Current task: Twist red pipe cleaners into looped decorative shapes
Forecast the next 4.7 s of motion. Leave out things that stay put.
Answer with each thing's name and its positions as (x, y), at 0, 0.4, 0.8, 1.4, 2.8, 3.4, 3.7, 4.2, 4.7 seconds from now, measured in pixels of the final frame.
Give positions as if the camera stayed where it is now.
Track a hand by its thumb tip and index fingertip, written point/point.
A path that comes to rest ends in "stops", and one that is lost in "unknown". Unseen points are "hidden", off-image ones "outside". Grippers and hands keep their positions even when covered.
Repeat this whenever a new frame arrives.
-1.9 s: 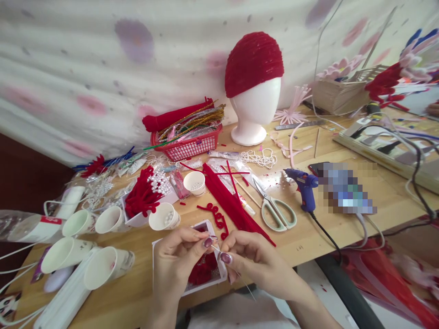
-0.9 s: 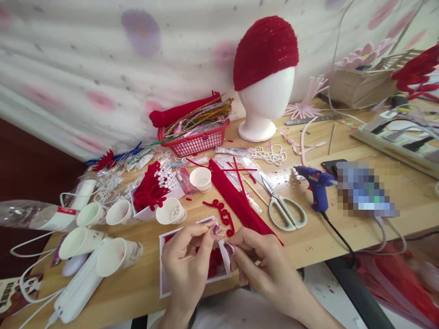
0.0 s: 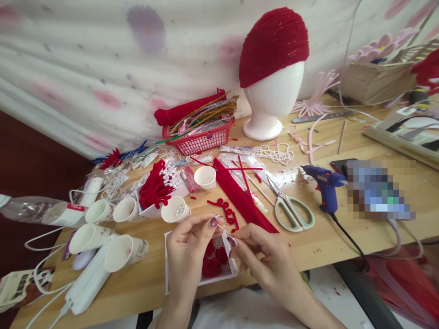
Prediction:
thin silver wire: (224, 231) (221, 232) (225, 233) (220, 229) (199, 235) (196, 235) (201, 240) (204, 232) (203, 229)
left hand: (214, 218)/(211, 217) (211, 222)/(209, 227) (216, 220)/(215, 227) (213, 219)/(212, 224) (179, 220)/(192, 231) (177, 227)/(183, 232) (194, 227)/(192, 233) (194, 218)/(192, 226) (191, 216)/(189, 223)
right hand: (232, 240)/(232, 253) (230, 238)/(229, 249) (238, 238)/(233, 250) (235, 236)/(229, 243) (213, 243)/(208, 249) (211, 243)/(207, 251) (213, 242)/(212, 256) (213, 235)/(216, 251) (212, 236)/(215, 251)

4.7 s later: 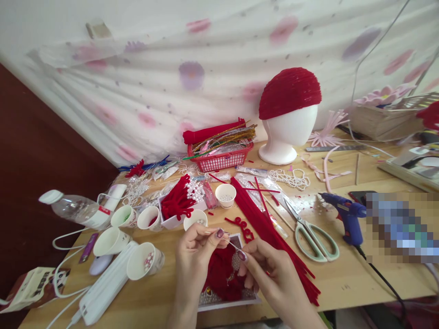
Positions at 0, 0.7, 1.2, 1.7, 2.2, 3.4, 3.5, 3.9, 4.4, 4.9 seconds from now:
thin silver wire: (232, 244) (234, 243) (233, 243) (236, 249) (243, 250) (242, 243) (241, 244) (240, 248) (250, 254) (251, 255)
left hand: (223, 229)/(219, 236) (222, 228)/(219, 218) (218, 228)/(217, 221) (227, 233)/(222, 217) (240, 241)/(236, 238) (228, 230)/(222, 232) (227, 232)/(221, 232) (227, 235)/(221, 235) (241, 245)/(236, 245) (241, 245)/(239, 243)
right hand: (241, 253)/(242, 269) (242, 255)/(247, 273) (241, 255)/(244, 272) (243, 257)/(246, 274) (246, 256)/(250, 271) (262, 259)/(260, 268) (261, 259)/(259, 269) (257, 262)/(255, 268) (259, 260)/(253, 264) (260, 263)/(258, 273)

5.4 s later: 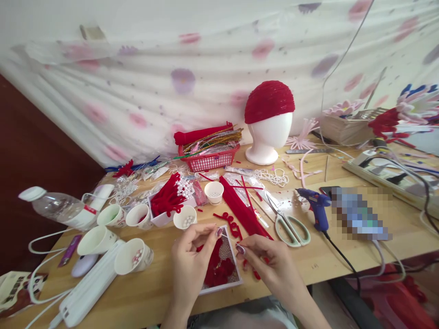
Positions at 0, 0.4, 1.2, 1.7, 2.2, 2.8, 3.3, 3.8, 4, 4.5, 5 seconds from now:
thin silver wire: (230, 239) (227, 237) (231, 236) (232, 236) (221, 219) (220, 214) (236, 218) (252, 230) stops
left hand: (215, 231)/(215, 228) (210, 228)/(212, 221) (226, 234)/(234, 227) (226, 235)/(235, 238) (210, 222)/(215, 223) (210, 216)/(213, 217) (227, 220)/(229, 221) (246, 231)/(246, 231) (248, 233)/(248, 232) (250, 233)/(249, 232) (251, 230)/(250, 230)
right hand: (239, 246)/(236, 255) (240, 244)/(236, 253) (250, 236)/(238, 239) (245, 236)/(233, 239) (281, 221)/(282, 222) (287, 225)/(295, 235) (293, 226)/(295, 231) (296, 232)/(294, 229) (296, 233)/(292, 231) (298, 233)/(291, 229) (296, 232)/(290, 227)

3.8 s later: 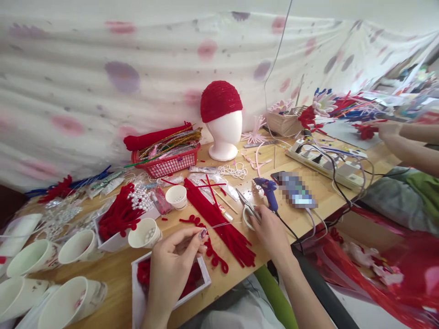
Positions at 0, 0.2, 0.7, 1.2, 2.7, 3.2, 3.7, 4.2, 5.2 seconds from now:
thin silver wire: (209, 228) (211, 229) (211, 228) (212, 226) (209, 227) (210, 228) (207, 227) (201, 222) (207, 219)
scissors with pale green handles: (248, 209) (248, 209) (248, 209) (248, 209) (248, 209) (248, 209) (248, 209) (247, 209) (240, 228)
left hand: (202, 232)/(204, 232) (206, 233)/(207, 231) (209, 231)/(209, 230) (210, 229)/(210, 228) (207, 230)/(207, 230) (209, 231)/(209, 232) (202, 229)/(203, 230) (198, 226)/(199, 226) (204, 222)/(206, 223)

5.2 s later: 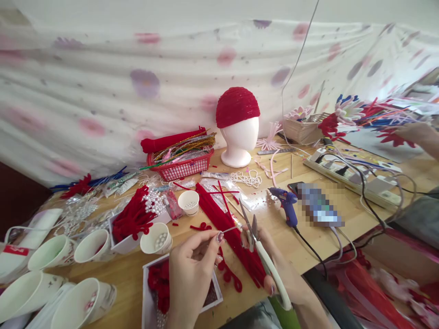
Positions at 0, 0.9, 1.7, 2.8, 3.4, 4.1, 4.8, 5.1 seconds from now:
thin silver wire: (224, 232) (226, 234) (228, 232) (212, 221) (202, 224) (239, 252) (235, 261) (233, 260)
scissors with pale green handles: (257, 244) hidden (253, 238) (234, 224) (243, 220) (259, 223) stops
left hand: (221, 236)/(222, 237) (215, 239)/(224, 236) (219, 238)/(228, 235) (206, 228)/(215, 224) (194, 230)/(203, 227) (231, 255)/(235, 256) (226, 263)/(230, 260) (222, 262)/(226, 261)

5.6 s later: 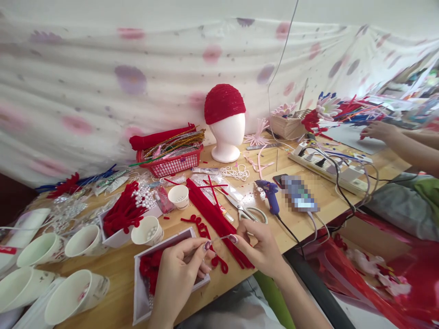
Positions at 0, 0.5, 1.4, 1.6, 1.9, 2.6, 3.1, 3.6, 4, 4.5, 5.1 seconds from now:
thin silver wire: (217, 240) (215, 242) (202, 235) (200, 235) (199, 235) (198, 230) (194, 227) (181, 227) (189, 237) (190, 239) (198, 243)
left hand: (208, 242)/(210, 247) (206, 243)/(210, 245) (196, 237)/(202, 238) (193, 236)/(197, 236) (192, 235)/(194, 243) (181, 233)/(190, 231) (178, 228)/(185, 227) (145, 248)/(149, 245) (176, 245)/(179, 240) (168, 247)/(176, 244) (175, 247)/(195, 239)
right hand: (232, 232)/(245, 246) (232, 232)/(245, 249) (218, 223)/(228, 239) (218, 222)/(227, 238) (214, 221)/(227, 239) (217, 216)/(227, 235) (213, 214)/(224, 231) (208, 208)/(219, 225) (214, 216)/(222, 236) (215, 219)/(224, 240) (223, 225)/(226, 250)

